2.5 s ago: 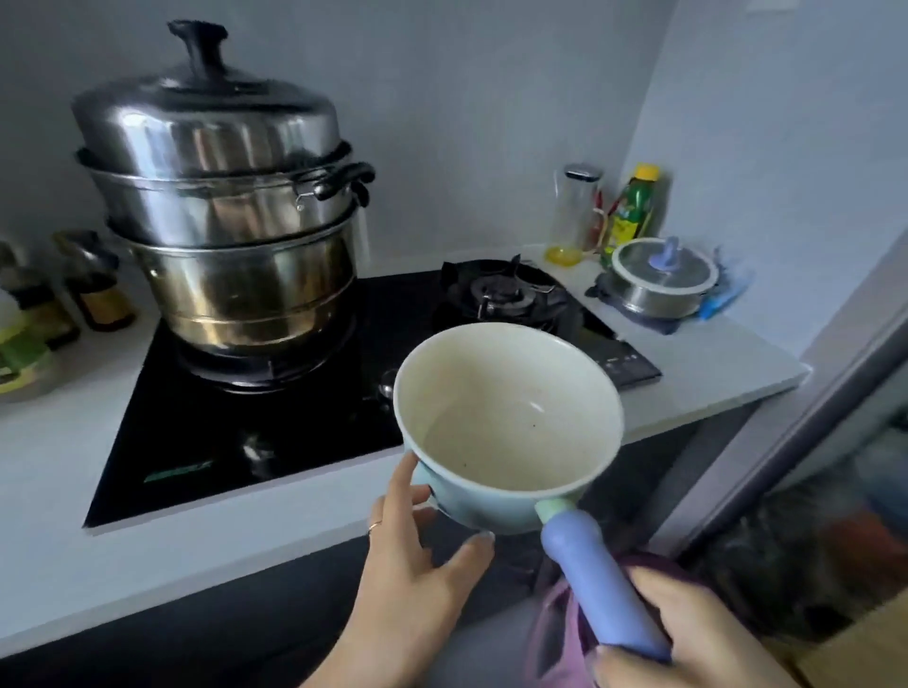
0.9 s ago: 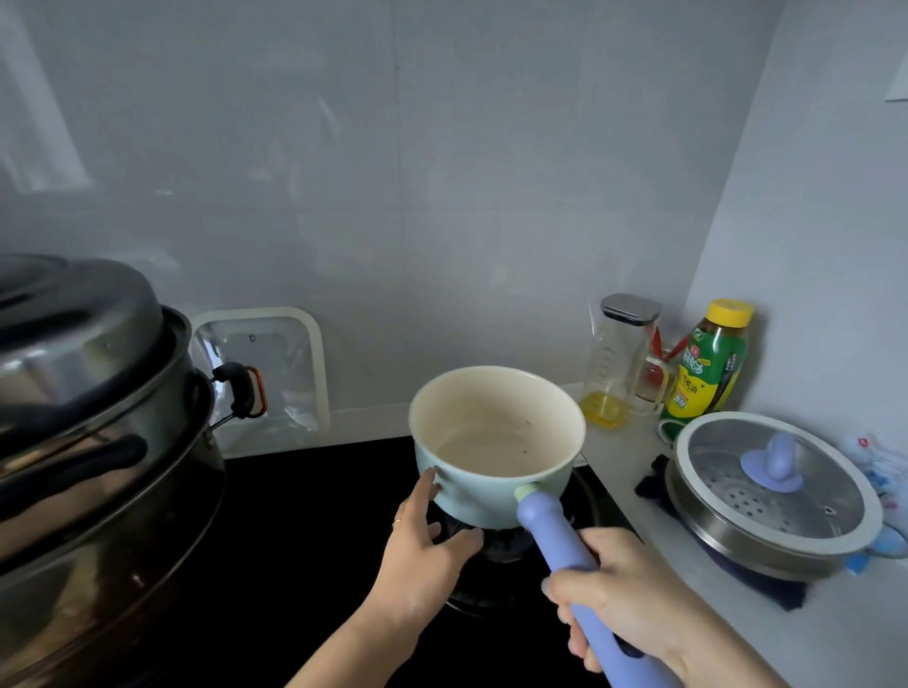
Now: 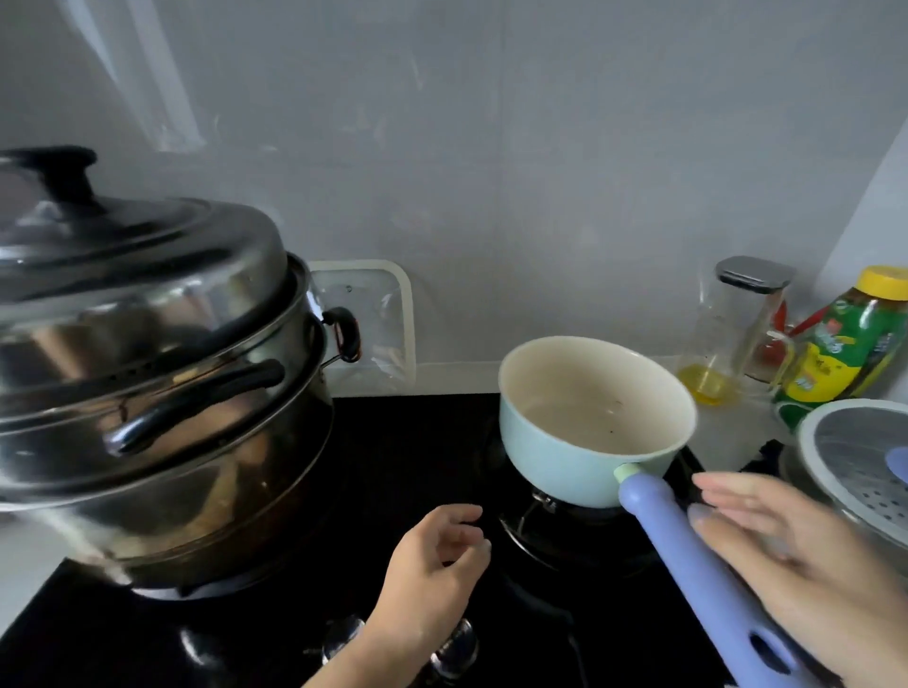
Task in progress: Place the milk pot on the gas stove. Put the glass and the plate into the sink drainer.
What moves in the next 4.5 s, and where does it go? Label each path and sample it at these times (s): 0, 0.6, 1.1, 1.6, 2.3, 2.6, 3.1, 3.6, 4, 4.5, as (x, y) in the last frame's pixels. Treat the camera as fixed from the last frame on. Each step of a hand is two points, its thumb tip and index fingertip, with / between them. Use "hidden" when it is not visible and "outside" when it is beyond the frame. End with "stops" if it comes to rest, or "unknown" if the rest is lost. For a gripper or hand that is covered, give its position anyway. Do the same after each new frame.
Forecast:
left hand: (487, 536)/(487, 504) outside unknown

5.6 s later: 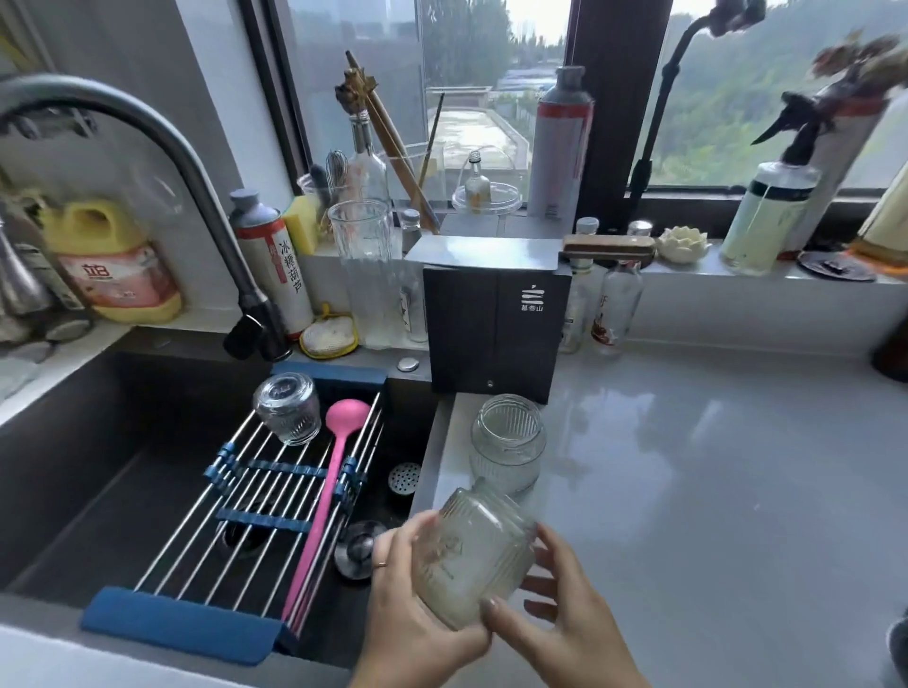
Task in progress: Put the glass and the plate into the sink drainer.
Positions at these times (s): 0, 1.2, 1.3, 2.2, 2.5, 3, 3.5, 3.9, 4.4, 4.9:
yellowish ribbed glass jar: (472, 553) (265, 451) stops
clear ribbed glass jar: (508, 443) (508, 443) (508, 443) (454, 447) (221, 486) (215, 520) (186, 533) stops
divided stainless steel plate: (899, 650) (899, 650) (899, 650) (899, 650) (899, 650) (899, 650) (899, 650) (899, 650) outside (449, 512)
left hand: (495, 625)/(447, 519) (287, 452)/(234, 404) (292, 451)/(237, 405) (481, 492)/(432, 431) (257, 499)/(187, 458) (244, 521)/(197, 481) (309, 488)/(265, 446) (646, 596)/(637, 537) outside/(778, 670) (421, 596)/(419, 595)
right hand: (478, 600)/(528, 511) (424, 561)/(446, 539) (426, 563)/(444, 537) (545, 588)/(545, 588) (540, 584)/(541, 585) (548, 591)/(546, 585) (547, 596)/(546, 591) (794, 645)/(812, 619) outside (475, 602)/(476, 635)

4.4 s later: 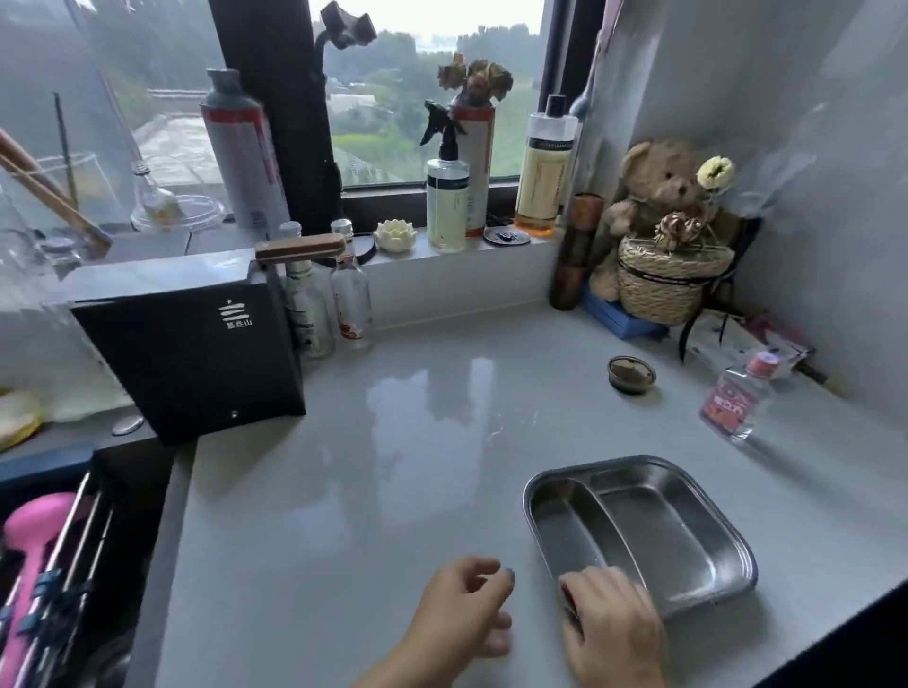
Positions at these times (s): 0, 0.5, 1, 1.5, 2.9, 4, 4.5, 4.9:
divided stainless steel plate: (640, 536) (118, 598) outside outside outside outside outside outside
left hand: (512, 570)/(502, 559) outside outside outside outside outside outside outside
right hand: (566, 608)/(564, 609) (185, 669)/outside outside outside outside outside outside (17, 640)/(32, 564)

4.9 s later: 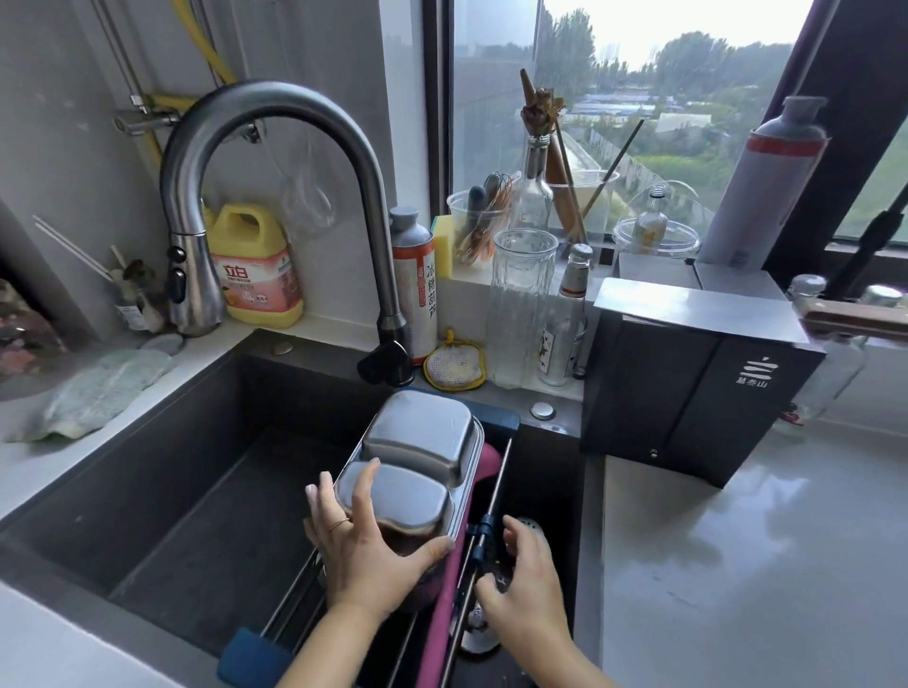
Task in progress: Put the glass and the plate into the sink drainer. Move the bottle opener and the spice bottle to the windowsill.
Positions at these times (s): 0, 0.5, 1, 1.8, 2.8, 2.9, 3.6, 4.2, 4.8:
divided stainless steel plate: (409, 471) (393, 453) stops
black bottle opener: hidden hidden outside outside (791, 308) (729, 262) (693, 264) hidden hidden
small round spice container: hidden hidden outside outside (889, 313) (833, 264) (760, 261) stops
left hand: (454, 541)/(382, 458) (573, 638)/(568, 611) outside outside (743, 308)/(766, 316) (691, 256)/(707, 266) (682, 239)/(673, 234) outside outside
right hand: (483, 570)/(495, 509) (686, 667)/(680, 641) outside outside (865, 344)/(879, 265) (811, 288)/(829, 220) (757, 259)/(794, 208) outside outside

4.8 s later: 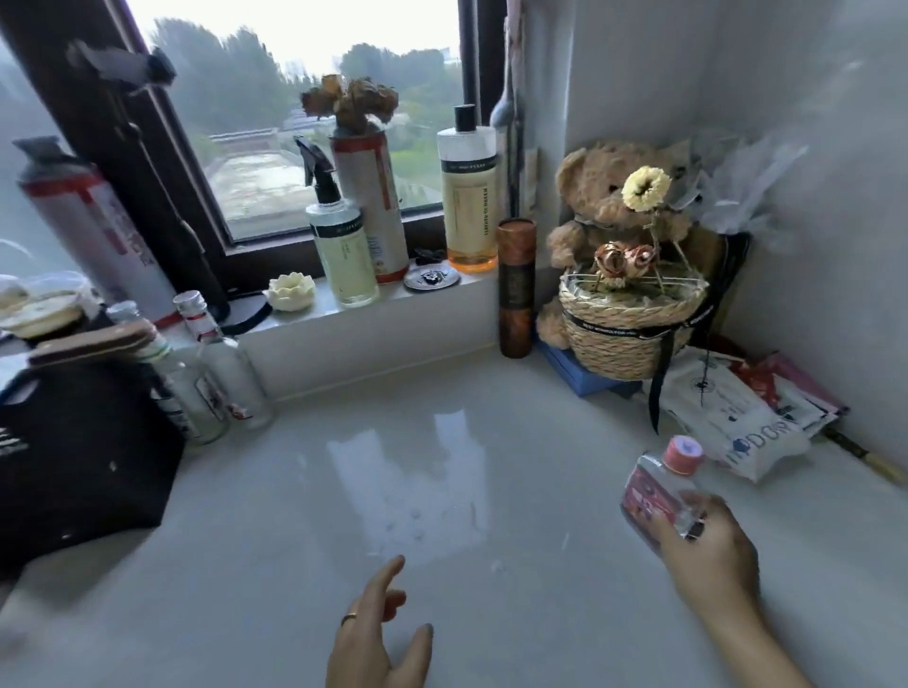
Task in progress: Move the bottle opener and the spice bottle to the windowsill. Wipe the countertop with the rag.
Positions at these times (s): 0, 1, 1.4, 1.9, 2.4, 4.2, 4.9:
small bottle with pink cap and label: (663, 494) (313, 382) (302, 376) (292, 372) stops
left hand: (434, 632)/(414, 554) (297, 526)/(267, 483) (294, 502)/(268, 463) (268, 547)/(236, 506) outside outside unknown
right hand: (648, 513)/(673, 499) (327, 393)/(322, 377) (321, 388)/(316, 365) (308, 492)/(311, 458) outside outside outside

